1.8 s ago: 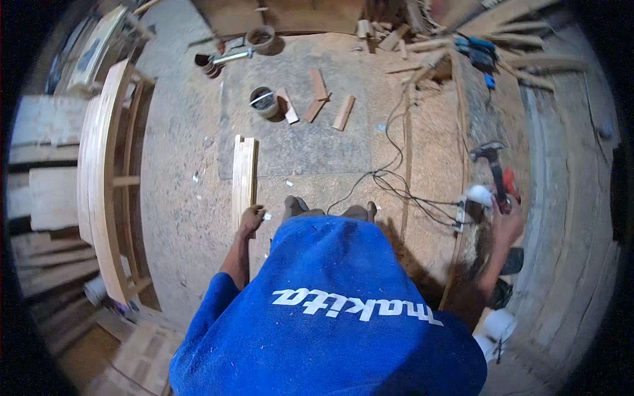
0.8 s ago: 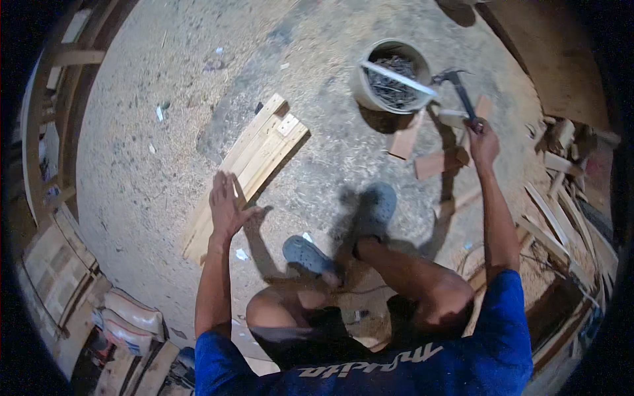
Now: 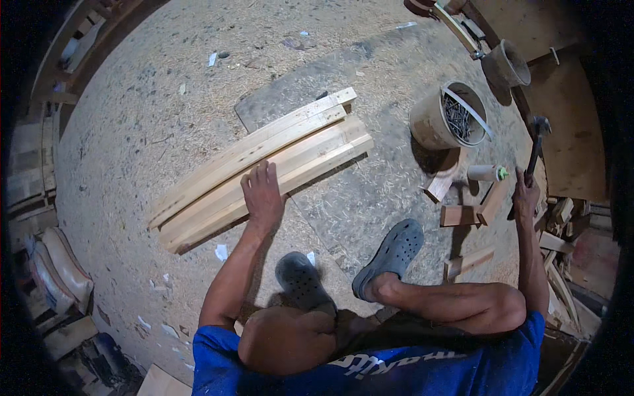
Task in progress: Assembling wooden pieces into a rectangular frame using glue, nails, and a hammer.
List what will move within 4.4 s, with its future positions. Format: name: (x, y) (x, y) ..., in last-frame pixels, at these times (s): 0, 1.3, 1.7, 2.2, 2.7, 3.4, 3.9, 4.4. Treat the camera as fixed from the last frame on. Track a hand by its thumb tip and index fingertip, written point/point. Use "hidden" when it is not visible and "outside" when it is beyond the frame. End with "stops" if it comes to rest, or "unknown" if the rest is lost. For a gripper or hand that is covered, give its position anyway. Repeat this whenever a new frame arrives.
claw hammer: (535, 153) (519, 291) (500, 291) (485, 291) (484, 284) stops
black pencil: hidden hidden hidden hidden (500, 275) (356, 243) (272, 254) (267, 252)
long pale wooden beam: (282, 166) (277, 184) (277, 184) (283, 167) (296, 175) (303, 203) (309, 210) (302, 213)
long pale wooden beam with reddish knot: (287, 182) (278, 180) (278, 180) (289, 173) (302, 181) (316, 204) (330, 205) (330, 217)
left hand: (279, 188)/(272, 157) (122, 243)/(93, 211) (205, 227)/(181, 199) (219, 248)/(195, 233) (229, 258)/(208, 240) (246, 282)/(239, 274) (244, 282)/(237, 274) (258, 286)/(244, 281)
right hand: (519, 168)/(520, 184) (510, 239)/(509, 246) (494, 257)/(488, 256) (482, 263)/(479, 268) (493, 267)/(493, 277) (363, 244)/(354, 225) (260, 261)/(266, 259) (262, 268)/(267, 264)

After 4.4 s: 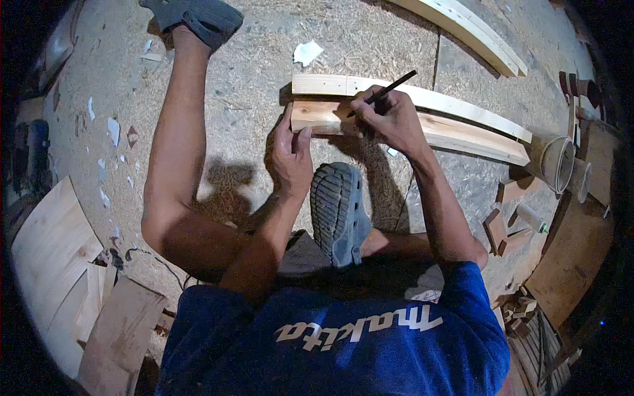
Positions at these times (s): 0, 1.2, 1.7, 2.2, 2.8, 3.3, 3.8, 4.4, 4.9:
black pencil: (382, 93) (410, 85) (399, 79) (383, 86) (375, 83) (533, 231) (472, 273) (486, 267) (486, 267)
long pale wooden beam: (421, 99) (437, 104) (436, 93) (427, 87) (425, 87) (479, 111) stops
long pale wooden beam with reddish knot: (426, 130) (438, 131) (447, 112) stops
short reddish wooden board: (517, 243) (517, 243) (517, 243) (517, 243) (517, 243) (517, 243) (517, 243) (517, 245) (518, 259)
left hand: (305, 128)/(289, 109) (306, 123)/(286, 104) (322, 76)/(329, 56) (323, 68)/(331, 52) (320, 70)/(327, 53) (347, 117)/(372, 61) (312, 54)/(332, 21) (284, 99)/(287, 64) (294, 100)/(292, 66)
right hand: (355, 105)/(359, 107) (378, 80)/(375, 82) (371, 73)/(371, 66) (358, 89)/(359, 74) (359, 89)/(356, 70) (503, 212)/(512, 202) (466, 258)/(471, 254) (495, 247)/(500, 251) (502, 273)/(508, 258)

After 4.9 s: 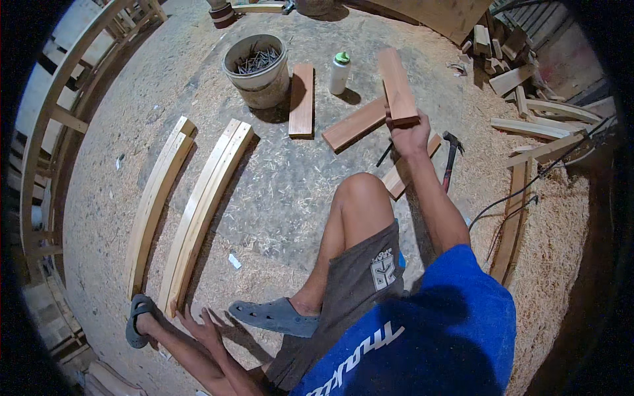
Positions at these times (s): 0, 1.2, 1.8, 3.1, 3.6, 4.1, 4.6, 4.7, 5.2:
white glue bottle with green cap: (340, 74) (343, 77) (196, 171) (248, 181) (350, 84) stops
long pale wooden beam: (194, 203) (194, 203) (194, 203) (194, 203) (194, 203) (194, 203) (190, 216) (192, 211) (94, 204)
short reddish wooden board: (397, 87) (222, 250) (235, 250) (244, 237) (233, 247) (227, 209) (275, 157) (279, 152) (280, 152)
left hand: (204, 308)/(185, 302) (207, 257)/(196, 252) (248, 251)/(228, 237) (256, 240)/(237, 224) (238, 252)/(221, 239) (203, 207)/(202, 203) (218, 180)/(199, 180) (220, 180)/(201, 185) (105, 210)/(89, 204)
right hand: (418, 109)/(400, 99) (354, 87)/(359, 79) (260, 104)/(181, 126) (288, 131)/(241, 154) (367, 96)/(363, 80) (340, 85)/(337, 78) (267, 161)/(270, 139) (272, 153)/(276, 135) (275, 152)/(279, 132)

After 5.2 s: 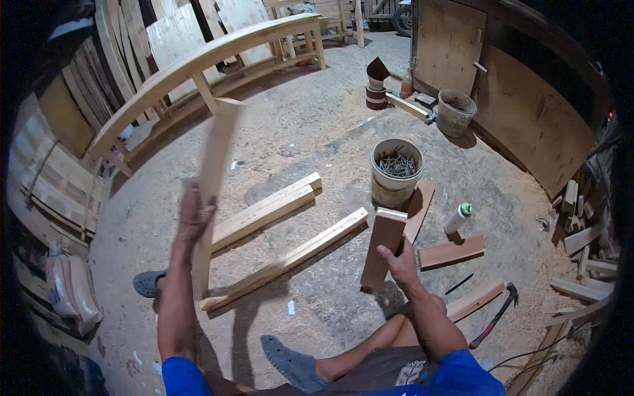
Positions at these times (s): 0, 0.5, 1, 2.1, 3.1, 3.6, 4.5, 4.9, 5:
long pale wooden beam: (210, 188) (70, 247) (230, 327) (220, 301) (228, 300) (223, 292) (236, 308) (255, 321) (250, 324)
short reddish wooden board: (382, 249) (357, 248) (310, 307) (315, 280) (310, 287) (312, 289) (320, 288) (331, 284) (329, 285)
left hand: (216, 200)/(204, 183) (82, 285)/(47, 262) (255, 335)/(231, 309) (285, 287)/(268, 260) (279, 290)/(268, 260) (284, 290)/(264, 265) (286, 300)/(269, 282) (292, 308)/(270, 291) (295, 307)/(274, 290)
right hand: (380, 248)/(389, 233) (369, 254)/(361, 222) (306, 317)/(297, 280) (321, 283)/(310, 257) (312, 282)/(303, 254) (315, 271)/(311, 258) (335, 248)/(331, 233) (398, 149)/(399, 149) (401, 150)/(402, 152)

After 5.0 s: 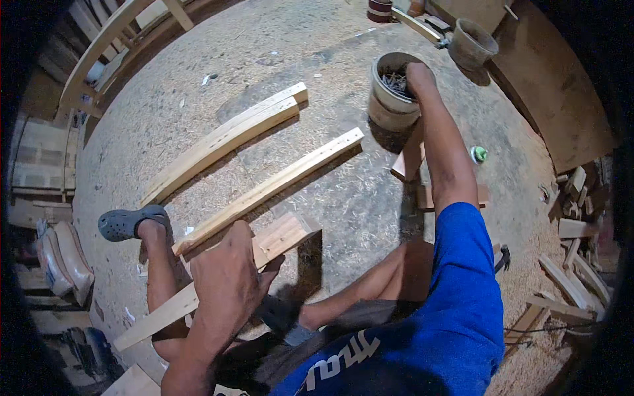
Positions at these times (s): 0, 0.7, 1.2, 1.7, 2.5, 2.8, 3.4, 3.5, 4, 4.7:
claw hammer: (501, 260) (501, 260) (501, 260) (501, 260) (501, 260) (501, 260) (501, 260) (501, 260) (501, 260) (486, 272)
long pale wooden beam: (223, 274) (204, 286) (204, 285) (218, 280) (211, 285) (204, 288) (203, 285) (204, 283) (191, 285) (194, 278)
short reddish wooden board: (313, 235) (292, 250) (292, 248) hidden hidden (297, 249) (296, 244) (296, 244) (293, 241) (302, 248)
steel nail: hidden (278, 245) (273, 246) (271, 246) (267, 247) (273, 239) (283, 227) (284, 226) (270, 221) (251, 214)
steel nail: hidden hidden hidden hidden (424, 61) (416, 66) (285, 233) (283, 235) (274, 219) (266, 201)
left hand: (269, 264)/(241, 244) (278, 253)/(247, 236) (260, 248)/(246, 238) (273, 256)/(245, 245) (273, 258)/(243, 245) (269, 256)/(246, 242) (271, 253)/(247, 233) (271, 254)/(247, 234) (267, 246)/(253, 223) (259, 252)/(234, 236)
right hand: (408, 68)/(408, 69) (307, 230)/(297, 209) (285, 251)/(260, 246) (387, 63)/(384, 56) (421, 62)/(427, 55) (424, 58)/(423, 48) (298, 220)/(302, 207) (294, 228)/(301, 214) (287, 255)/(283, 238) (484, 262)/(494, 264)

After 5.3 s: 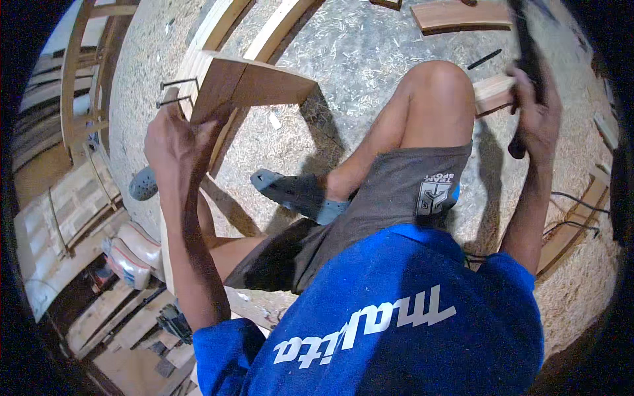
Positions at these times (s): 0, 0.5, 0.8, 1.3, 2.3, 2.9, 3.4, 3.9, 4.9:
claw hammer: (528, 64) (318, 131) (311, 132) (333, 69) (305, 133) (307, 139) (293, 87) (274, 17) (386, 28)
long pale wooden beam: (170, 168) (177, 152) (175, 157) (171, 165) (170, 175) (172, 183) (183, 177) (182, 184) (156, 159)
short reddish wooden board: (274, 85) (279, 86) (279, 85) (262, 88) (275, 86) (271, 83) (256, 95) (256, 99) (271, 102)
steel nail: (173, 101) (172, 105) (171, 106) (183, 103) (190, 94) (197, 86) (218, 66) (219, 72) (127, 98)
steel nail: (178, 82) (178, 87) (176, 87) (189, 84) (198, 76) (205, 67) (223, 50) hidden hidden
left hand: (211, 120)/(183, 98) (210, 124)/(183, 99) (213, 123)/(185, 103) (226, 120)/(193, 113) (223, 117)/(192, 107) (226, 114)/(195, 101) (236, 102)/(204, 97) (232, 105)/(202, 101) (180, 112)/(178, 110)
right hand: (525, 76)/(529, 54) (345, 132)/(313, 125) (330, 139)/(303, 130) (371, 62)/(323, 61) (330, 143)/(295, 131) (350, 153)/(311, 134) (314, 3)/outside (347, 59)/(303, 18) (408, 48)/(402, 18)

